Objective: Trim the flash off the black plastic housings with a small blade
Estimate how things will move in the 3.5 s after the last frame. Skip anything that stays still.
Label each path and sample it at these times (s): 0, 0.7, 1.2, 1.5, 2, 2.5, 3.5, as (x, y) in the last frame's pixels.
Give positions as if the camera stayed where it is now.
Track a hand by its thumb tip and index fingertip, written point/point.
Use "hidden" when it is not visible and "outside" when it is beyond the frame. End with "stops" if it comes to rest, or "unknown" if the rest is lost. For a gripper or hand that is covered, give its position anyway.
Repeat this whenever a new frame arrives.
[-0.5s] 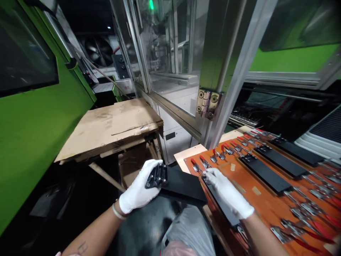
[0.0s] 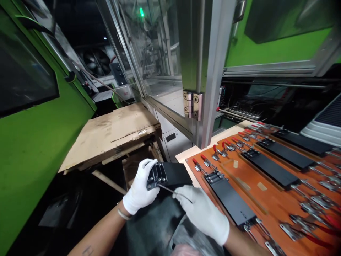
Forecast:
black plastic housing: (168, 176) (170, 172) (169, 168) (169, 169) (171, 168) (172, 172) (182, 178)
thin metal trimming blade: (172, 191) (175, 184) (169, 187) (177, 180) (172, 188) (180, 184) (189, 176)
left hand: (152, 186)/(157, 162) (157, 181)/(158, 158) (159, 176)/(157, 156) (160, 179)/(158, 157) (162, 177)/(160, 156) (162, 181)/(161, 158) (171, 192)/(171, 167)
right hand: (178, 189)/(175, 199) (179, 192)/(176, 202) (170, 194)/(169, 202) (177, 192)/(174, 197) (172, 199)/(171, 204) (187, 193)/(181, 196) (181, 190)/(183, 188)

